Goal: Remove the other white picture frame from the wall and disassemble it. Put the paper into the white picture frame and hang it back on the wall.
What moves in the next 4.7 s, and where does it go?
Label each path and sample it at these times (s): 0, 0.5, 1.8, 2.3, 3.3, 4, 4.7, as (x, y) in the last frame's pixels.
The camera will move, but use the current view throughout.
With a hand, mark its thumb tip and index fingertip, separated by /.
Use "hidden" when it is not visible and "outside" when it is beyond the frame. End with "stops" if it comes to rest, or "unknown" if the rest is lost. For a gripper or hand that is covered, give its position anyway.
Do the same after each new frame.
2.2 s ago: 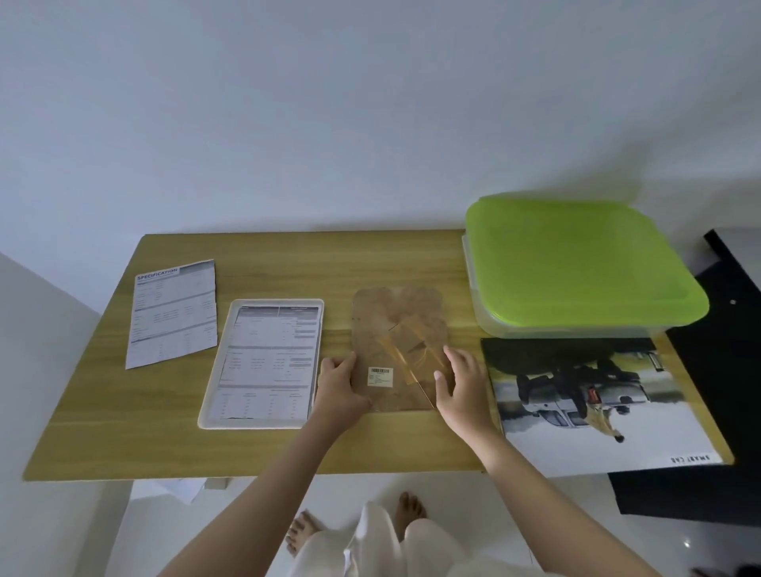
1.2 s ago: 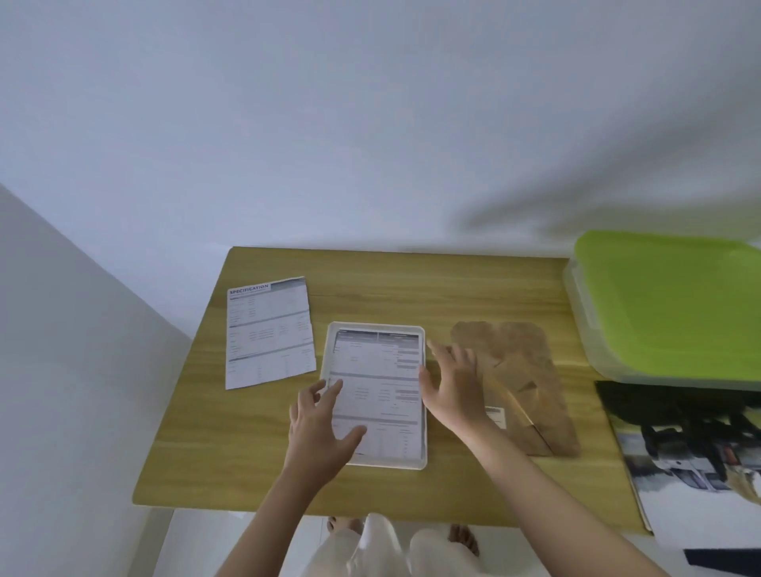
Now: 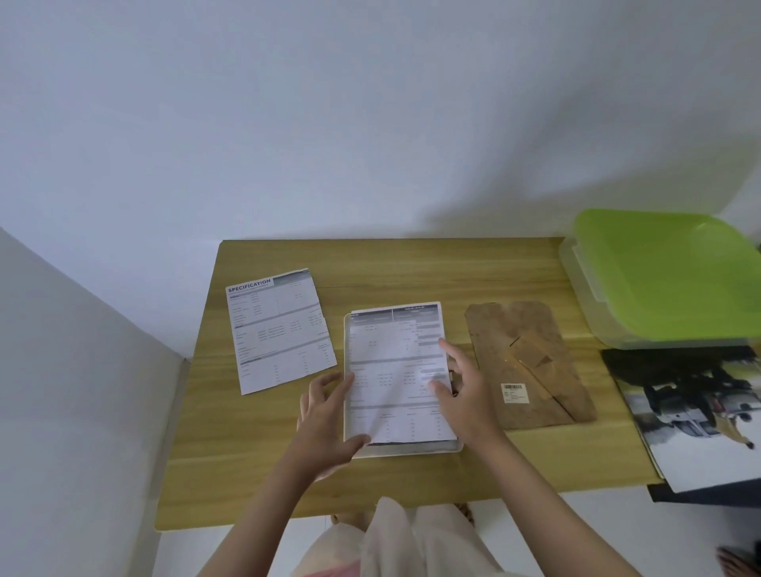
printed table sheet: (400, 375) (494, 374) (650, 407) (657, 406) stops
specification sheet with truck picture: (279, 330) (279, 330) (279, 330) (279, 330) (284, 329) (285, 329) (377, 359)
left hand: (375, 434)/(353, 370) (452, 424)/(446, 371) (666, 452)/(629, 398) (620, 419)/(603, 392) (277, 379)/(235, 338) (278, 381)/(239, 337) (338, 404)/(325, 362)
right hand: (432, 379)/(437, 337) (528, 385)/(541, 351) (690, 417)/(695, 396) (649, 396)/(653, 377) (290, 305)/(305, 265) (296, 305)/(304, 266) (394, 331)/(415, 310)

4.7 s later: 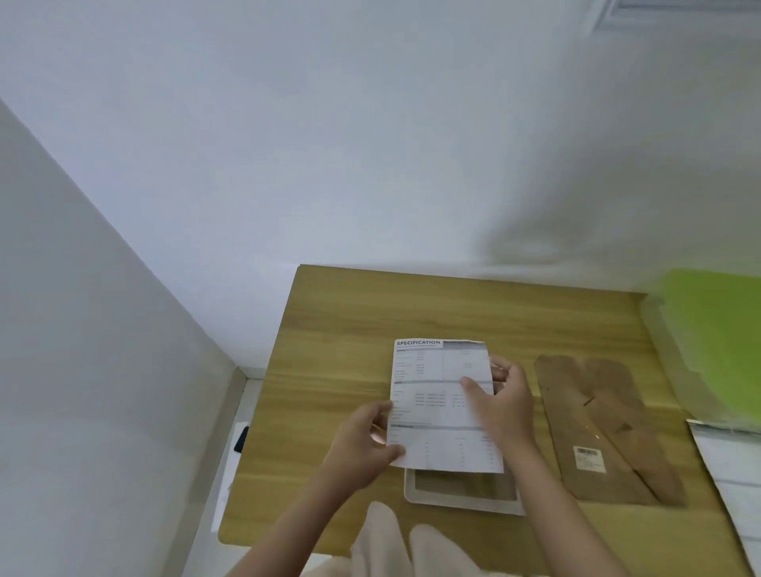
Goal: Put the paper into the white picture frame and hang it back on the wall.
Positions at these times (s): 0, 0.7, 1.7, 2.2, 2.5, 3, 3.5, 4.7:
brown backing board: (604, 425) (604, 425) (604, 425) (600, 430) (602, 432) (513, 424) (468, 430) (466, 429)
white picture frame: (464, 446) (464, 446) (464, 446) (464, 446) (464, 446) (464, 446) (464, 446) (469, 430)
specification sheet with truck picture: (444, 404) (468, 434) (450, 421) (450, 421) (450, 421) (450, 421) hidden hidden
left hand: (403, 446)/(392, 400) (428, 474)/(420, 423) (559, 461)/(534, 427) (605, 477)/(562, 447) (592, 481)/(559, 440) (477, 471)/(466, 431) (427, 471)/(418, 435) (416, 463)/(422, 423)
right hand: (465, 378)/(488, 360) (488, 418)/(511, 395) (610, 431)/(618, 411) (643, 456)/(653, 427) (646, 458)/(658, 428) (553, 449)/(572, 417) (498, 458)/(526, 428) (504, 471)/(520, 429)

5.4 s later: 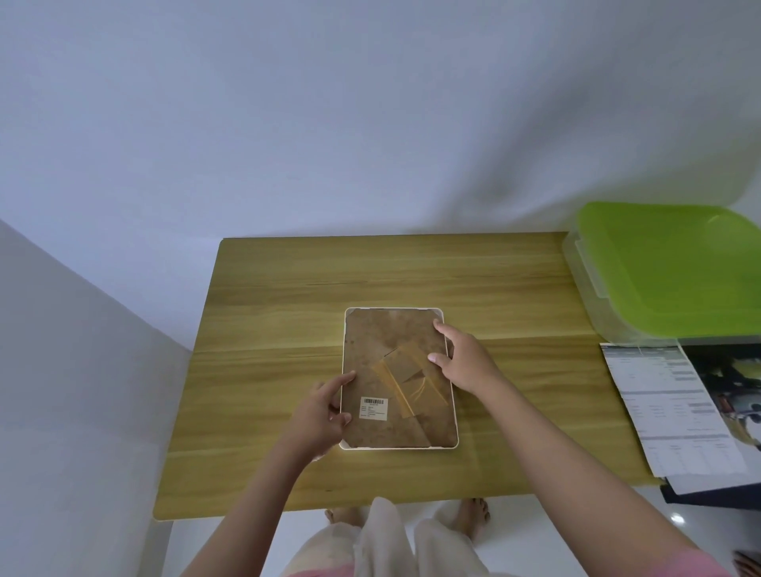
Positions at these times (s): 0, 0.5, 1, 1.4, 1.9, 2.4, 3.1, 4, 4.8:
brown backing board: (397, 376) (392, 378) (391, 301) hidden hidden hidden hidden hidden hidden
white picture frame: (397, 376) (392, 379) (388, 301) (377, 271) (431, 248) (613, 171) hidden hidden hidden
specification sheet with truck picture: hidden hidden hidden (383, 254) (432, 245) (616, 168) hidden hidden hidden
left hand: (346, 416)/(354, 372) (334, 409)/(343, 378) (351, 341)/(351, 303) (403, 332)/(407, 307) (349, 292)/(362, 264) (525, 240)/(534, 196) unknown
right hand: (429, 354)/(435, 320) (431, 357)/(437, 327) (391, 298)/(392, 260) (395, 276)/(409, 232) (490, 255)/(503, 212) (681, 174)/(701, 127) unknown

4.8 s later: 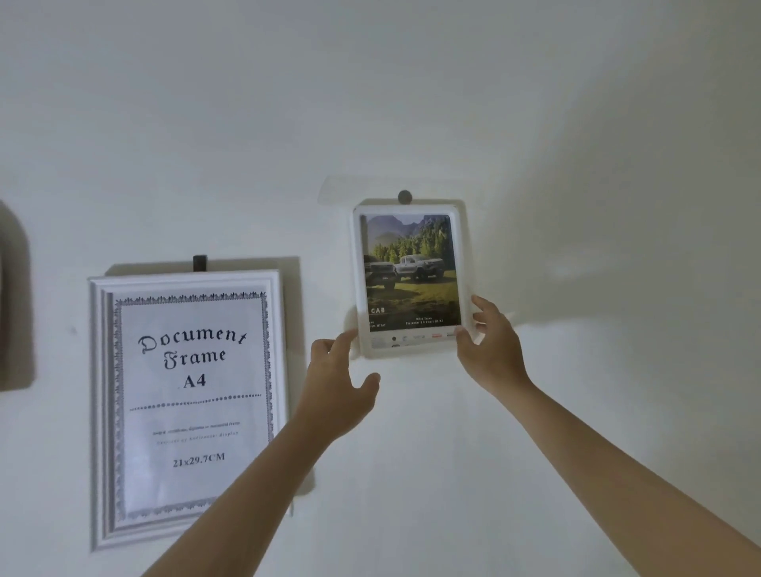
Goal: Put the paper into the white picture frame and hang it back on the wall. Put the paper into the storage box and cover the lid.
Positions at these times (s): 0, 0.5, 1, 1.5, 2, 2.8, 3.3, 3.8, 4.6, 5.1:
white picture frame: (411, 278) (411, 307) hidden hidden hidden hidden hidden hidden hidden hidden
specification sheet with truck picture: (411, 278) (411, 307) hidden hidden hidden hidden hidden hidden hidden hidden
left hand: (376, 371)/(358, 324) outside outside outside outside outside outside outside unknown
right hand: (456, 326)/(471, 293) outside/(548, 565) outside outside outside outside outside outside unknown

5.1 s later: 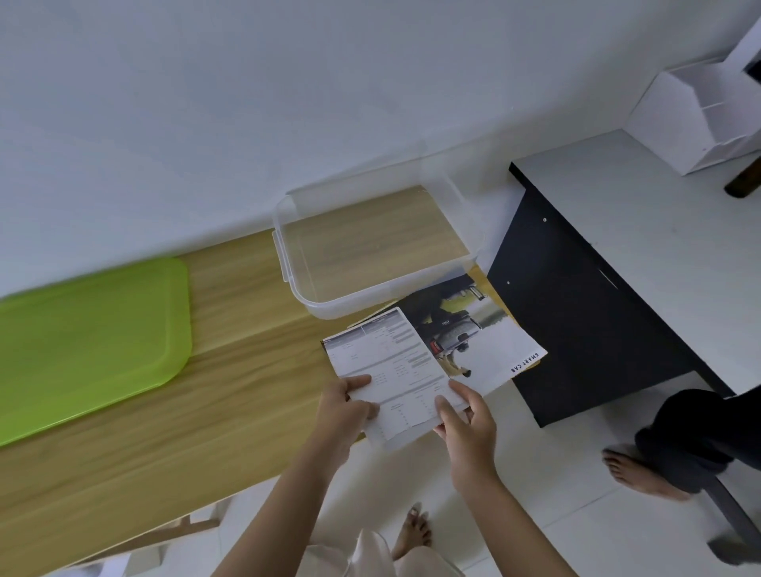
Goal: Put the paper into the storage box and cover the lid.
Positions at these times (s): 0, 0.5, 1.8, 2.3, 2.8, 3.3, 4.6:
printed table sheet: (386, 374) (431, 339) (348, 252) (347, 255) (347, 255) (347, 255) hidden
green plastic lid: (74, 347) (74, 347) (74, 347) (74, 347) (74, 347) (100, 349) (301, 248)
car brochure: (444, 350) (495, 321) (396, 236) (394, 243) (394, 243) (394, 243) hidden
left hand: (375, 412)/(370, 381) (407, 384)/(403, 340) (330, 268)/(315, 243) (335, 250)/(307, 232) (218, 323)/(194, 312) outside (200, 292)/(175, 269)
right hand: (437, 399)/(446, 383) (484, 369)/(516, 340) (377, 248)/(412, 240) (375, 240)/(407, 219) (259, 296)/(279, 255) (138, 330)/(170, 295) (339, 236)/(371, 181)

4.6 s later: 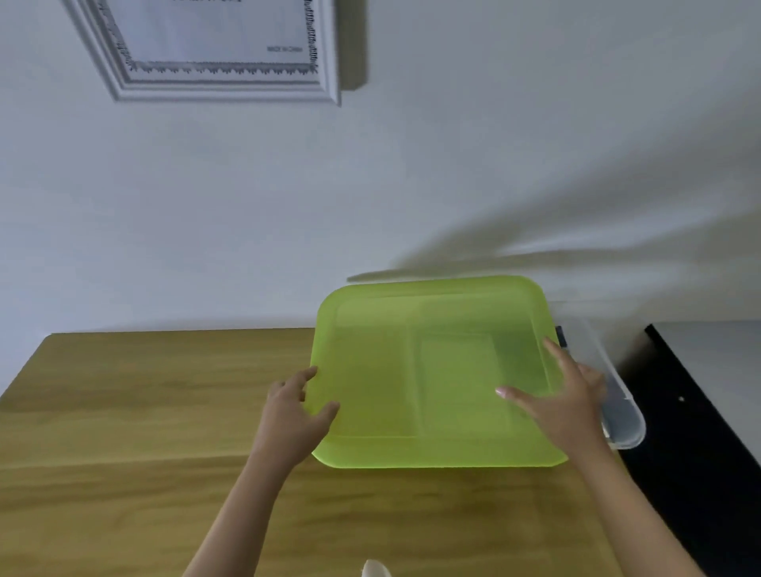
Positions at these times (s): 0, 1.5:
green plastic lid: (436, 372) (513, 378)
left hand: (336, 401)/(316, 364) (447, 406)/(420, 370)
right hand: (497, 388)/(542, 337) (586, 384)/(607, 349)

